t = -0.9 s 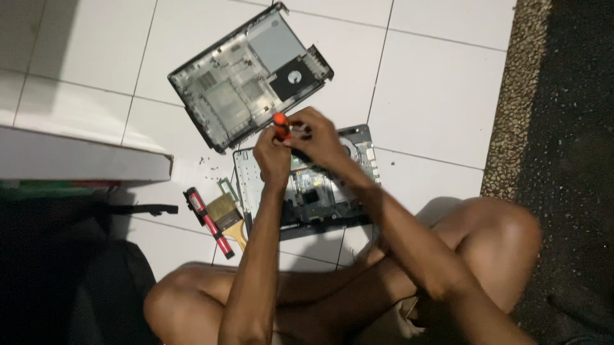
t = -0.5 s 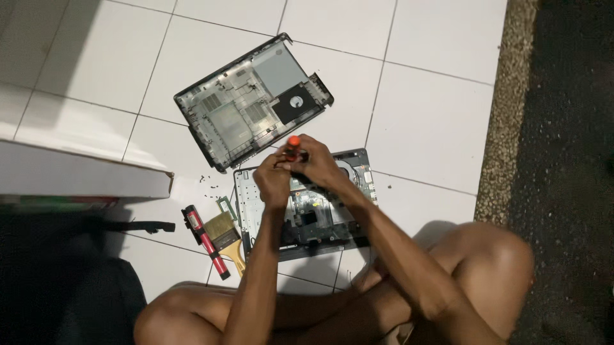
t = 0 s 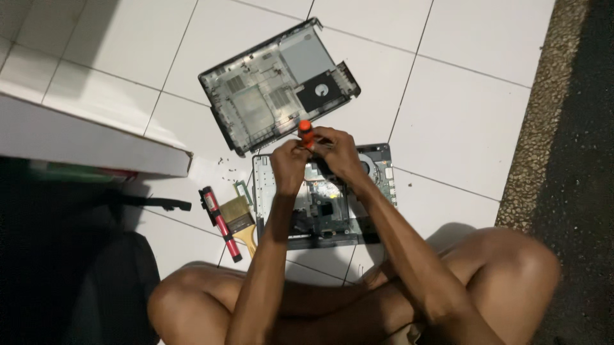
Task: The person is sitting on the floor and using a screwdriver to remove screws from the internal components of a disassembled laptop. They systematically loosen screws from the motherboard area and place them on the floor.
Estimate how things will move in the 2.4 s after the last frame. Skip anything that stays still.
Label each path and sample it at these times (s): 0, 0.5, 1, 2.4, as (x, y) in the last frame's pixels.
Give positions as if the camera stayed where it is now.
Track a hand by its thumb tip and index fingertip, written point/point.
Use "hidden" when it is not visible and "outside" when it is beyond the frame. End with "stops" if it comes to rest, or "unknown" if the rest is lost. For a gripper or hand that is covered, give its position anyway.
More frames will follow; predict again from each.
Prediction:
orange and black screwdriver: (307, 138) (342, 125) (347, 129) (475, 131)
left hand: (311, 152)/(309, 146) (288, 167)/(288, 161) (287, 172)/(292, 173) (326, 181)/(322, 161)
right hand: (304, 149)/(307, 138) (322, 139)/(324, 123) (327, 140)/(329, 130) (461, 140)/(461, 133)

